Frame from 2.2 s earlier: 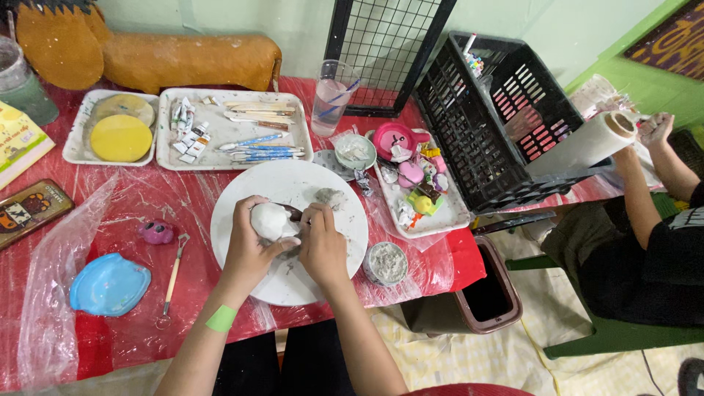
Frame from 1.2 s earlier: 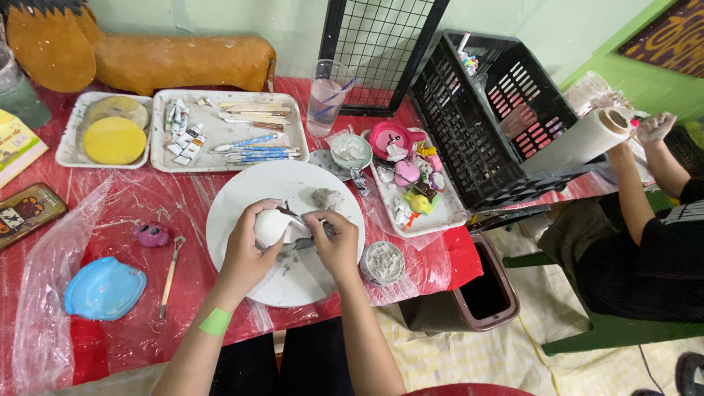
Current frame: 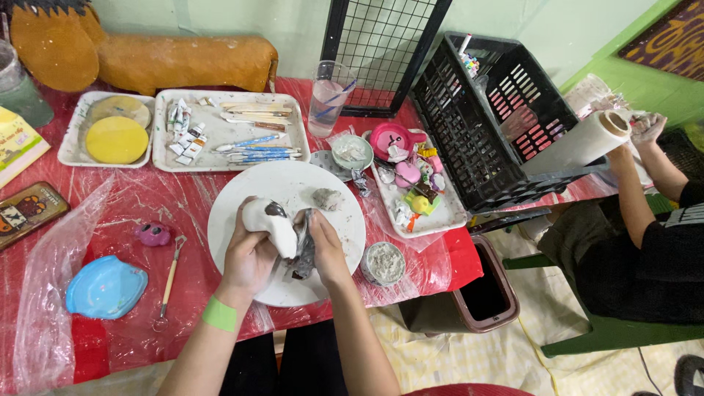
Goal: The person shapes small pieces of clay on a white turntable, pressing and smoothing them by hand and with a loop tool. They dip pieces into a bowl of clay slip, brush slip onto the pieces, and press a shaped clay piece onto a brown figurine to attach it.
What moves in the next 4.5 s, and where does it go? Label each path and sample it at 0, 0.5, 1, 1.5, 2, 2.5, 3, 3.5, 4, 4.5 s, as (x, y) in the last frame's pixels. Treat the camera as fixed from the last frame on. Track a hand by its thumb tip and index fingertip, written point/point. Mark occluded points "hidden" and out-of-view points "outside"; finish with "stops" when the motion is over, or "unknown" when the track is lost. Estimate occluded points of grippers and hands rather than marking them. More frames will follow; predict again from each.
rounded hollow white clay piece: (272, 225) (271, 220) (253, 224) (240, 221) (270, 239) (275, 234) (278, 241) (289, 224) (287, 231) (295, 225)
crumpled black plastic wad: (304, 249) (313, 239) (312, 246) (379, 177) (362, 190) stops
left hand: (266, 228)/(258, 198) (274, 229)/(263, 199) (257, 224)/(247, 206) (220, 203)/(258, 192) (263, 226)/(269, 200) (279, 232)/(268, 204) (282, 238)/(273, 209) (272, 224)/(266, 211) (294, 236)/(282, 210) (302, 228)/(296, 208)
right hand: (312, 220)/(299, 226) (312, 220)/(306, 219) (300, 239)/(301, 237) (387, 168)/(396, 165) (295, 234)/(294, 214) (296, 239)/(297, 228) (342, 201)/(340, 197) (308, 240)/(314, 219) (301, 234)/(304, 214) (305, 229)/(304, 209)

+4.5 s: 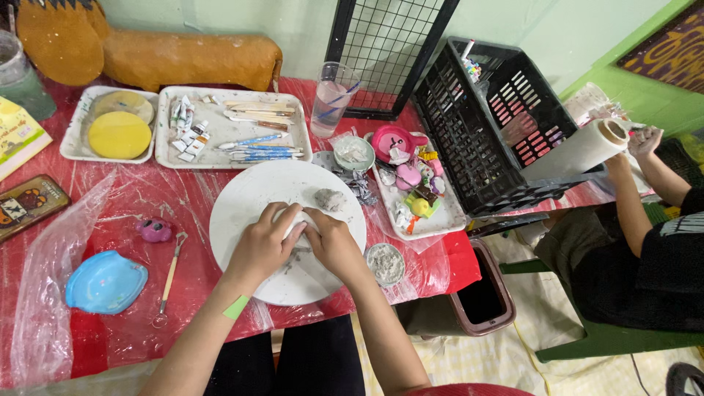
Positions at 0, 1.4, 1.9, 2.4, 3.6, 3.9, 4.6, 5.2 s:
rounded hollow white clay piece: (295, 224) (290, 210) (281, 206) (280, 221) (282, 224) (280, 221) (280, 232) (281, 236)
left hand: (302, 227)/(296, 207) (285, 218)/(279, 197) (278, 214)/(274, 195) (279, 211)/(275, 199) (293, 233)/(285, 208) (289, 224)/(284, 209) (287, 230)/(287, 219) (278, 229)/(288, 227)
right hand: (306, 229)/(305, 208) (291, 230)/(290, 218) (300, 219)/(304, 213) (329, 223)/(323, 212) (304, 240)/(297, 236) (306, 240)/(298, 230) (296, 245)/(294, 235) (297, 253)/(295, 246)

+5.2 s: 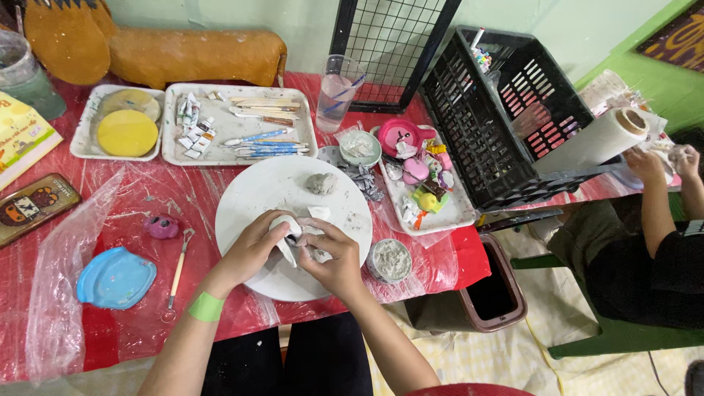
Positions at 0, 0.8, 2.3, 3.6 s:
rounded hollow white clay piece: (287, 232) (275, 232) (267, 204) (267, 204)
wooden-handled loop tool: (178, 271) (178, 271) (186, 257) (326, 235)
curved white clay shell piece: hidden (302, 241) (302, 241) (299, 223)
left hand: (284, 225)/(294, 223) (257, 221)/(278, 216) (190, 268)/(183, 260) (286, 213)/(302, 213)
right hand: (303, 249)/(301, 241) (391, 193)/(395, 195) (312, 259)/(314, 237) (325, 245)/(332, 228)

